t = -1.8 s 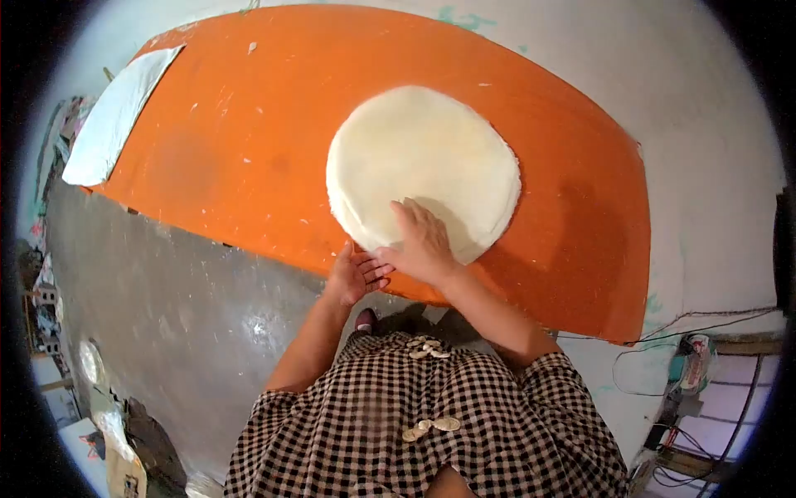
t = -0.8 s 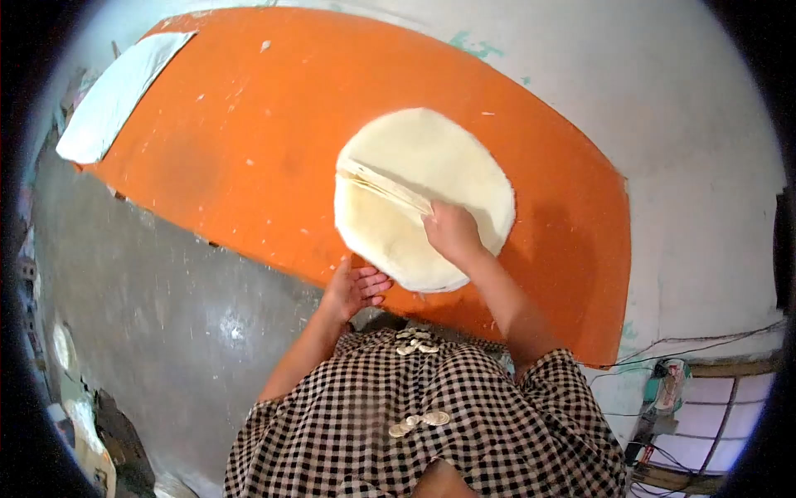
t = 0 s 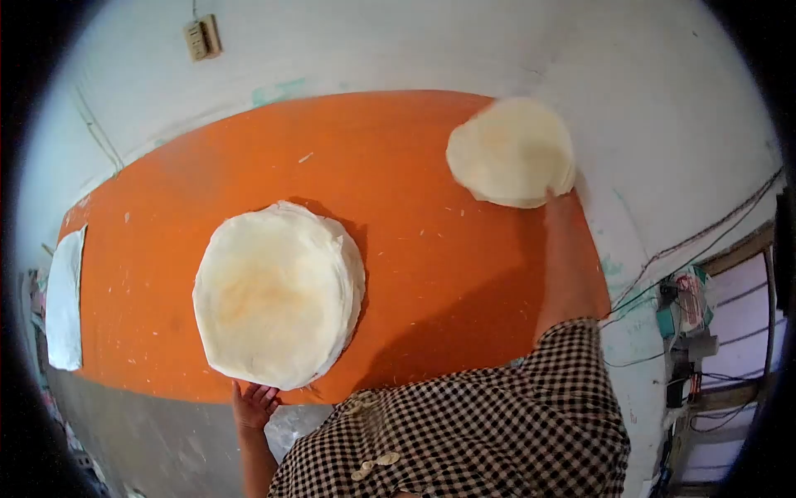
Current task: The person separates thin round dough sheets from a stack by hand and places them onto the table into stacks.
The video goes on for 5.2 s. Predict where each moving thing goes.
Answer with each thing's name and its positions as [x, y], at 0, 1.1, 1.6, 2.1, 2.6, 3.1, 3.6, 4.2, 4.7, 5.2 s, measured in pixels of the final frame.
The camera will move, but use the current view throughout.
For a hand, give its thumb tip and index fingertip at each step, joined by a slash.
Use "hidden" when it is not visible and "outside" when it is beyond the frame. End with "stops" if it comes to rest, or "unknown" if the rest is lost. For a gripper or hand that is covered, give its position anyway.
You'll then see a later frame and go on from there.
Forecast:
stack of round dough sheets: [279, 296] [279, 296] [279, 296] [279, 296] [272, 296] [298, 285] [297, 290] [283, 292] [287, 305] [292, 289]
thin stack of round dough sheets: [511, 152] [518, 169] stops
thin stack of round dough sheets: hidden [243, 307] [232, 308] [240, 293] [247, 288] [373, 198] [474, 294] [465, 280] stops
thin stack of round dough sheets: hidden hidden hidden hidden hidden hidden hidden [281, 287] [264, 261] [369, 86]
left hand: [231, 379]/[260, 380] [230, 363]/[244, 358] [239, 343]/[245, 335] [229, 337]/[241, 332] [242, 333]/[250, 324] [261, 340]/[271, 332] [254, 350]/[268, 349] [250, 356]/[256, 355] [257, 335]/[263, 327] [252, 342]/[268, 334]
right hand: [546, 182]/[560, 187] [268, 351]/[251, 326] [275, 339]/[258, 312] [267, 341]/[271, 329] [259, 332]/[264, 321] [463, 207]/[456, 189] [468, 319]/[493, 303] [291, 347]/[285, 332] [270, 270]/[271, 268] [457, 80]/[463, 85]

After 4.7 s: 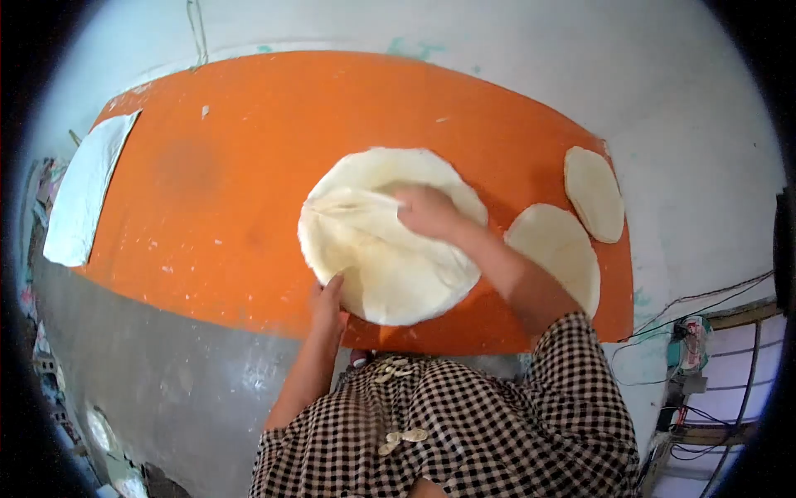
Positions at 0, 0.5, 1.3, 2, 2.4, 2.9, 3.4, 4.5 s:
stack of round dough sheets: [391, 249] [402, 234] [280, 228] [168, 248] [186, 251] [236, 245] [225, 239] [205, 256]
thin stack of round dough sheets: [393, 197] [505, 82] [485, 125] stops
thin stack of round dough sheets: hidden hidden hidden [194, 230] [204, 224] [427, 160] [431, 229] [431, 229]
left hand: [340, 273]/[343, 268] [334, 279]/[347, 275] [223, 249]/[227, 243] [149, 272]/[170, 263] [166, 285]/[173, 282] [184, 293]/[192, 287] [158, 291]/[187, 275] [183, 279]/[193, 270]
right hand: [404, 207]/[402, 205] [575, 107]/[575, 112] [369, 201]/[380, 197] [176, 268]/[181, 254] [186, 257]/[191, 254] [505, 192]/[504, 185] [317, 240]/[327, 213] [209, 285]/[213, 278]

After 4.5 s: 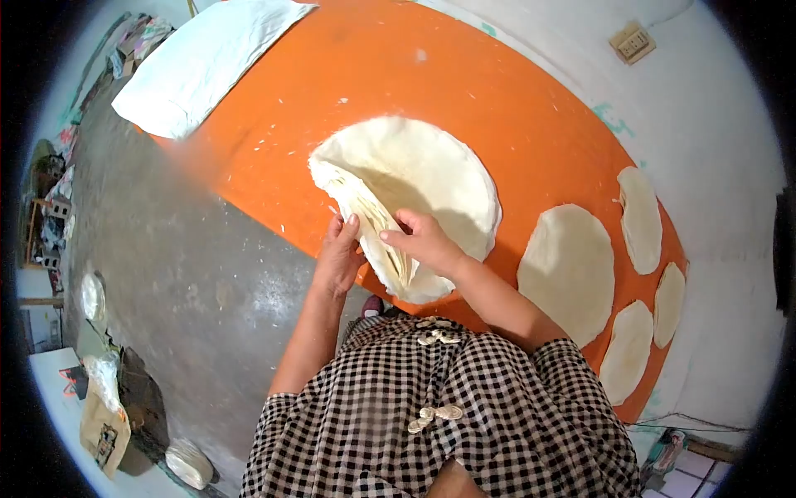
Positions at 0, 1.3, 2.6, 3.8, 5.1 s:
stack of round dough sheets: [408, 209] [380, 220] [398, 206] [361, 196] [304, 146]
thin stack of round dough sheets: [413, 199] [568, 96] [572, 122] stops
thin stack of round dough sheets: hidden hidden [405, 198] [441, 166] [527, 44]
left hand: [354, 215]/[358, 206] [308, 264]/[307, 251] [356, 227]/[352, 215] [324, 185]/[327, 188] [357, 241]/[326, 210]
right hand: [384, 235]/[385, 227] [649, 73]/[665, 72] [364, 244]/[364, 220] [492, 128]/[485, 129] outside

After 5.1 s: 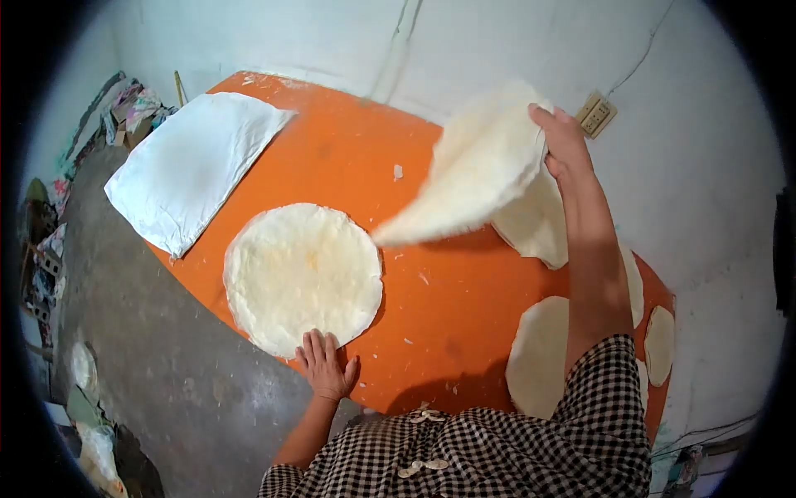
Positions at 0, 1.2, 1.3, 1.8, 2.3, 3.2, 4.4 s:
thin stack of round dough sheets: [642, 382] [642, 382] [642, 382] [642, 382] [637, 411] [620, 404] hidden
thin stack of round dough sheets: [545, 355] [545, 355] [545, 355] [549, 360] [490, 347] hidden hidden
thin stack of round dough sheets: [479, 168] [413, 176] stops
left hand: [355, 358]/[327, 335] [481, 395]/[476, 392] [498, 398]/[492, 398] [525, 387]/[521, 380] [458, 340]/[450, 327] [609, 421]/[601, 413] [632, 410]/[629, 411]
right hand: [531, 106]/[525, 105] [524, 431]/[520, 427] [540, 444]/[535, 442] [581, 462]/[576, 459] [615, 449]/[612, 447] [620, 422]/[615, 421] [652, 376]/[651, 373]

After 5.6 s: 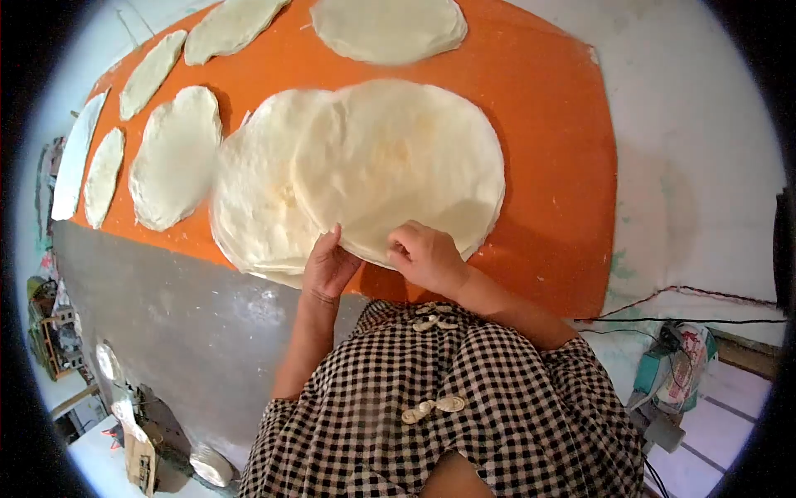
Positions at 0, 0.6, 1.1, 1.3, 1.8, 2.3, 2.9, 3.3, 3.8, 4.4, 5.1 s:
thin stack of round dough sheets: [399, 172] [419, 168] [417, 172] [418, 172] [413, 173] stops
single round dough sheet: hidden [422, 159] [419, 165] [420, 166] [419, 163] [419, 157] [605, 32] [562, 73] stops
left hand: [335, 223]/[353, 211] [371, 221]/[375, 198] [365, 216]/[374, 200] [374, 221]/[375, 197] [358, 218]/[366, 206] [362, 221]/[368, 214] [349, 237]/[355, 231] [355, 232]/[363, 218] [366, 220]/[373, 204] [365, 219]/[374, 206] [353, 212]/[369, 208]
right hand: [392, 255]/[398, 243] [434, 208]/[438, 210] [412, 230]/[418, 223] [416, 220]/[420, 221] [421, 213]/[424, 203] [404, 217]/[406, 203] [610, 8]/[605, 5] [436, 181]/[434, 145] [412, 227]/[408, 212] [421, 206]/[428, 204] [403, 220]/[404, 206]

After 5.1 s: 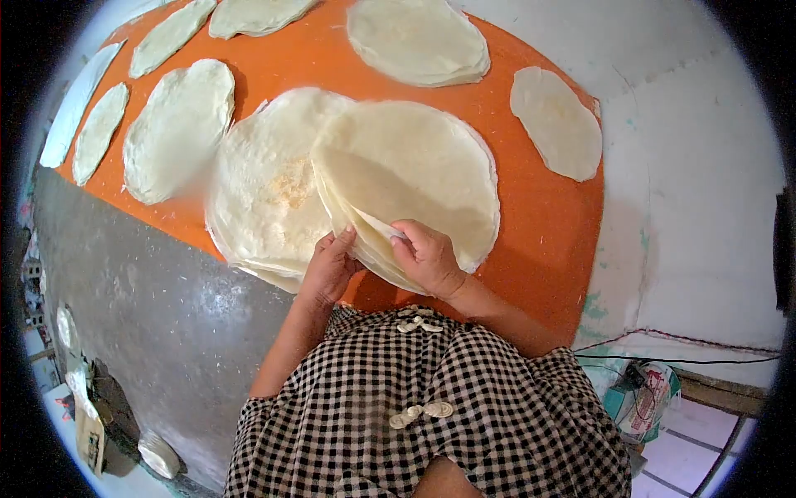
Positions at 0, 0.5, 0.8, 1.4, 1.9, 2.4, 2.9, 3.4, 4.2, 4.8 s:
thin stack of round dough sheets: [405, 194] [410, 196] [394, 204] [407, 194] [411, 191] [411, 189] [413, 186] [365, 194] [444, 205] [440, 203]
single round dough sheet: [409, 184] [414, 183] [492, 149] [560, 173] stops
single round dough sheet: hidden hidden hidden hidden [416, 180] [416, 181] [419, 178] [474, 144] [581, 256] [581, 256]
left hand: [349, 226]/[362, 222] [360, 237]/[363, 226] [338, 239]/[346, 232] [349, 235]/[359, 225] [352, 220]/[374, 210] [357, 214]/[378, 205] [367, 226]/[380, 214] [306, 207]/[316, 205] [392, 228]/[405, 228] [405, 231]/[412, 224]
right hand: [395, 241]/[397, 228] [389, 246]/[395, 238] [556, 141]/[552, 134] [458, 191]/[462, 180] [388, 244]/[395, 218] [391, 249]/[399, 220] [402, 241]/[405, 219] [525, 131]/[517, 123] [458, 272]/[471, 244] [473, 234]/[470, 231]

